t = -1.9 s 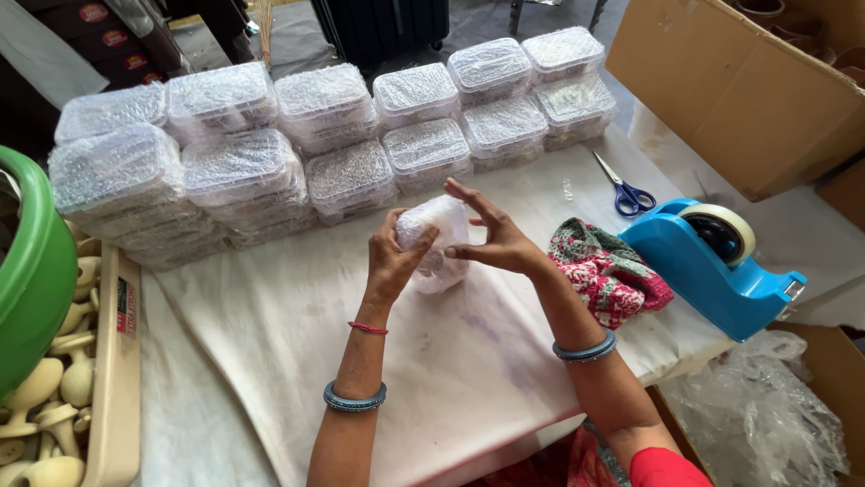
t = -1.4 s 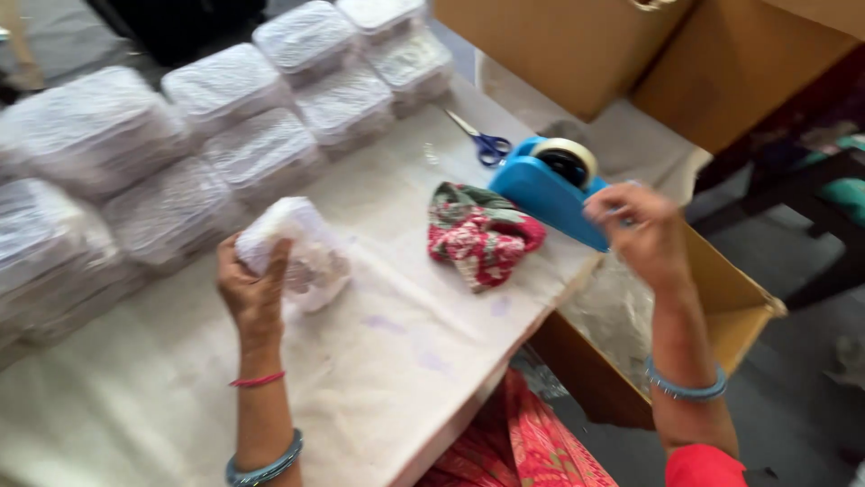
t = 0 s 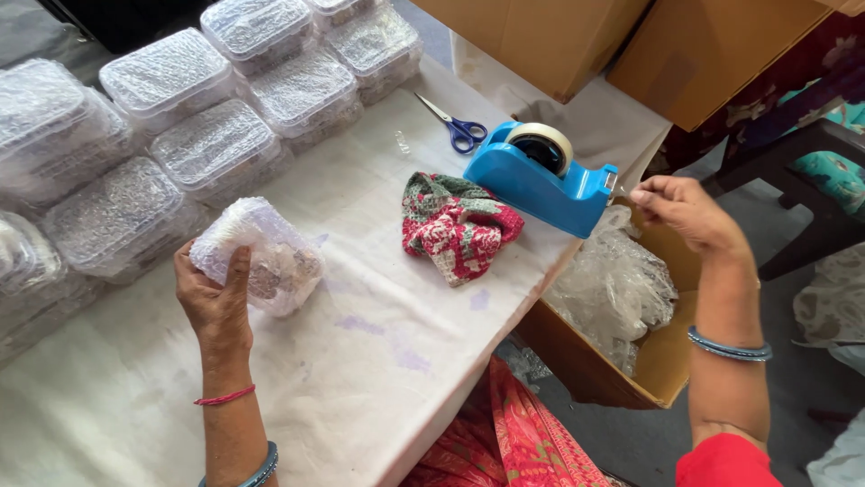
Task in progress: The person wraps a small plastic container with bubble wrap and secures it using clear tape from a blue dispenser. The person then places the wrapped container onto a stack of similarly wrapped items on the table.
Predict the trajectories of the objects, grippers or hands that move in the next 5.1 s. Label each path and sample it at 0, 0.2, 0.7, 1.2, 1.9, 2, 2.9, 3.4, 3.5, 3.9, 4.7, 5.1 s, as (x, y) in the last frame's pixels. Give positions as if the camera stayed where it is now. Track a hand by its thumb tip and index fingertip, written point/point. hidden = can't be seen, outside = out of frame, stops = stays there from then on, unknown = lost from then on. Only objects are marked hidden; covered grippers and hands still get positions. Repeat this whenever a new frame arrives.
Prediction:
strip of clear tape: (623, 193) (618, 195) (469, 211) (257, 233) (267, 244) (266, 245) (268, 261) hidden hidden hidden hidden hidden
right hand: (636, 194)/(635, 200) (628, 197)/(622, 200) (580, 216)/(585, 205) (266, 235)/(275, 238) (272, 244)/(286, 244) (271, 244)/(285, 244) (269, 260)/(300, 264) (297, 226)/(322, 226) (286, 232)/(301, 211) (285, 274)/(273, 194) (276, 252)/(279, 201) (299, 257)/(299, 199)

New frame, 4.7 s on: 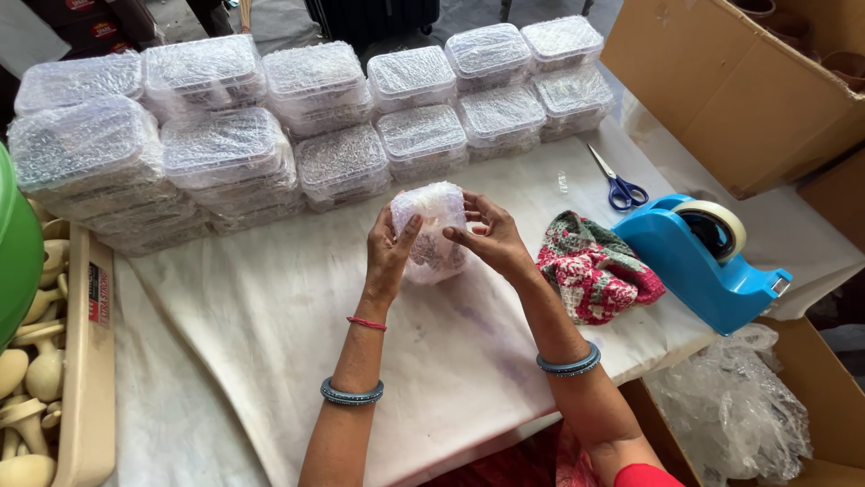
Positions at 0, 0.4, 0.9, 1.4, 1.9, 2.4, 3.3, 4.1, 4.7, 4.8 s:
strip of clear tape: hidden hidden hidden hidden (783, 302) (726, 292) (425, 219) hidden hidden hidden
left hand: (416, 216)/(407, 192) (422, 222)/(407, 191) (417, 214)/(399, 193) (417, 216)/(403, 196) (416, 216)/(400, 194) (412, 220)/(399, 202) (421, 218)/(402, 202) (417, 218)/(401, 201) (411, 217)/(406, 203) (397, 210)/(406, 205)
right hand: (445, 231)/(457, 192) (464, 242)/(482, 196) (801, 265)/(808, 254) (779, 273)/(776, 268) (796, 301)/(791, 304) (741, 287)/(734, 285) (430, 211)/(435, 211) (445, 224)/(473, 196) (451, 227)/(447, 206) (451, 228)/(449, 207)

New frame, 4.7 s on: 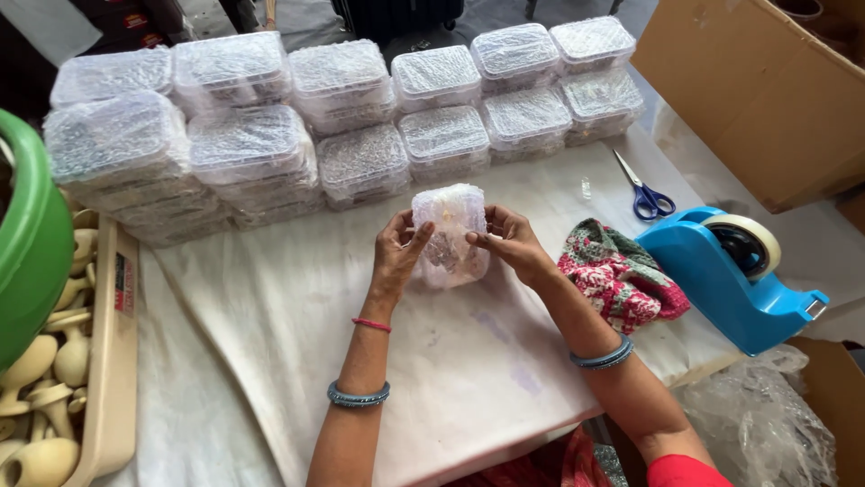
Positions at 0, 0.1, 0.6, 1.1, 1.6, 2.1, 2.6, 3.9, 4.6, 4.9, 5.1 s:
bubble-wrapped plastic container: (450, 235) (451, 238) (449, 223) (443, 244) (437, 244) (432, 238) (437, 246) (444, 242) (448, 256) stops
left hand: (430, 227)/(425, 212) (417, 220)/(425, 214) (394, 213)/(419, 219) (405, 236)/(405, 217) (403, 237)/(401, 218) (397, 232)/(394, 219) (401, 232)/(403, 222) (398, 233)/(392, 213) (421, 253)/(407, 233) stops
right hand: (471, 239)/(466, 217) (470, 240)/(469, 217) (464, 246)/(475, 223) (496, 220)/(500, 216) (473, 233)/(472, 223) (464, 259)/(474, 200) (460, 279)/(466, 196) (477, 243)/(468, 213) (461, 247)/(466, 212) (456, 250)/(465, 213) (465, 251)/(470, 207)

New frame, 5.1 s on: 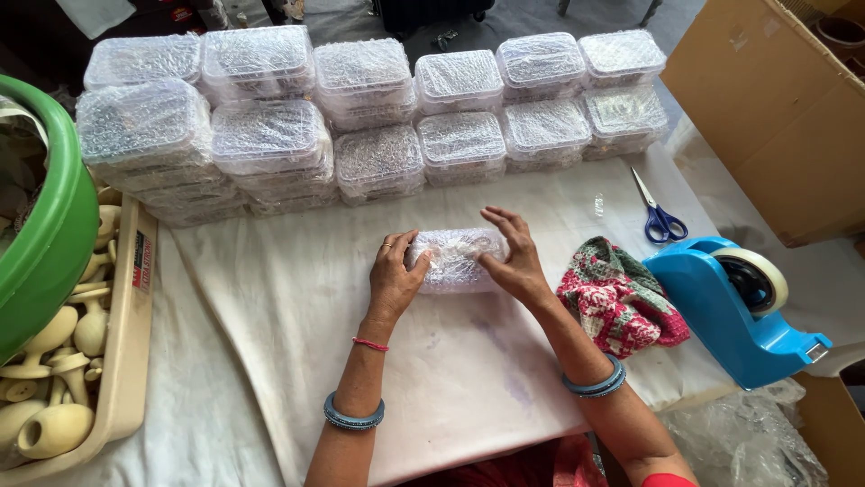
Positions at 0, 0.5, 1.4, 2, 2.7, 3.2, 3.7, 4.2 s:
bubble-wrapped plastic container: (456, 260) (457, 260) (456, 248) (455, 239) (451, 244) (443, 237) (473, 204) (425, 149)
left hand: (428, 254)/(415, 233) (428, 252)/(415, 231) (404, 234)/(400, 231) (414, 241)/(407, 233) (411, 240)/(395, 227) (399, 235)/(390, 230) (399, 234)/(407, 235) (425, 248)/(424, 250)
right hand: (473, 258)/(481, 213) (480, 246)/(492, 208) (509, 226)/(509, 233) (490, 238)/(498, 216) (491, 237)/(493, 224) (476, 268)/(472, 229) (498, 240)/(509, 204) (452, 182)/(456, 145)

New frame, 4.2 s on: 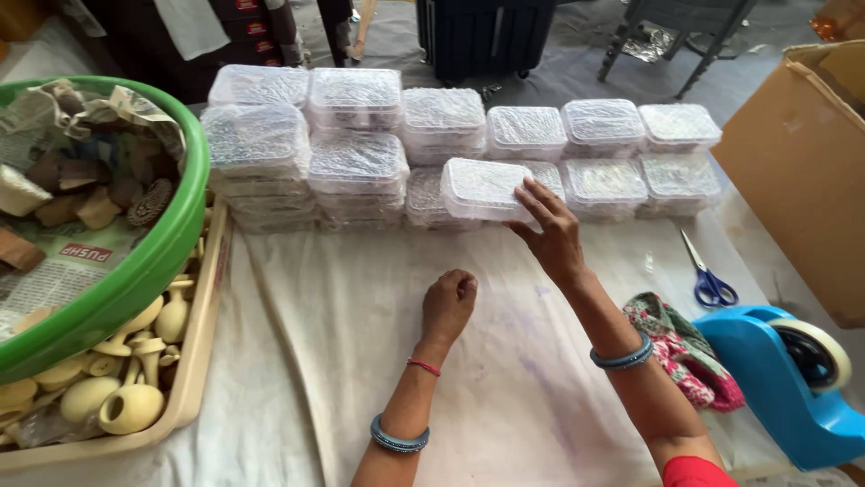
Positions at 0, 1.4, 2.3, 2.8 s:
bubble-wrapped plastic container: (487, 189) (448, 178) stops
right hand: (507, 221)/(516, 188) (464, 199)/(473, 177) (474, 202)/(477, 184) (569, 315)/(572, 290)

